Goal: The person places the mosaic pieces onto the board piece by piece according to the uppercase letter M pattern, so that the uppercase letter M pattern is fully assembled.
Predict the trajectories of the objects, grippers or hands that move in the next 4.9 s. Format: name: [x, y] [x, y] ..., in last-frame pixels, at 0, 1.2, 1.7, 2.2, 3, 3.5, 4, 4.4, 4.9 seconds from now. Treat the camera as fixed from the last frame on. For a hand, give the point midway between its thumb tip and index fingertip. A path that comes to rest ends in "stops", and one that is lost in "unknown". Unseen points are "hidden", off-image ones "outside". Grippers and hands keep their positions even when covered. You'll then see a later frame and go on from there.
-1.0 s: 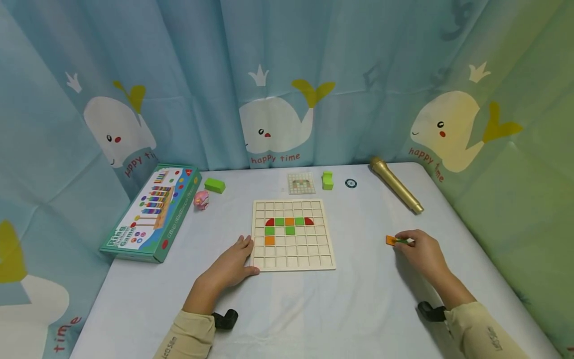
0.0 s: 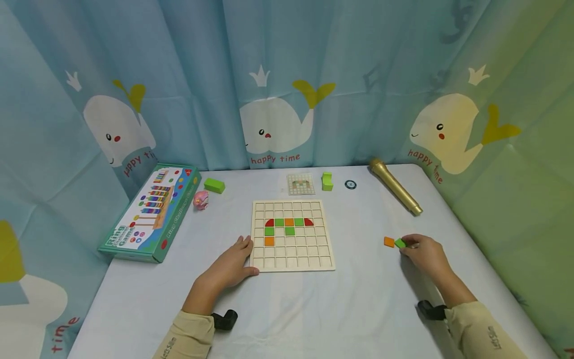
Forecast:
green square mosaic tile: [400, 243] [383, 230] [360, 223] [342, 223] [316, 228] [310, 230] stops
right hand: [414, 246] [396, 229] [373, 222] [355, 221] [330, 226] [322, 228] [320, 230] [325, 229] [350, 227]

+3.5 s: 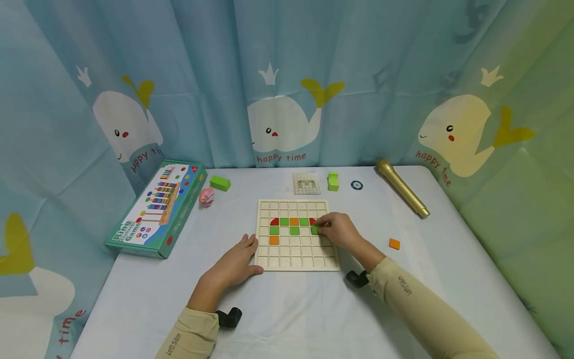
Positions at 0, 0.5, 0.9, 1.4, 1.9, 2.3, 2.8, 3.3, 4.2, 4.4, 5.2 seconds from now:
orange square mosaic tile: [395, 244] [395, 244] [395, 244] [395, 244] [395, 244] [395, 244] [395, 244] [395, 244] [372, 237] [363, 235] [332, 234]
right hand: [327, 229] [326, 230] [330, 229] [356, 228] [382, 232] [398, 238] [406, 244] [406, 247] [387, 237] [377, 235] [346, 233]

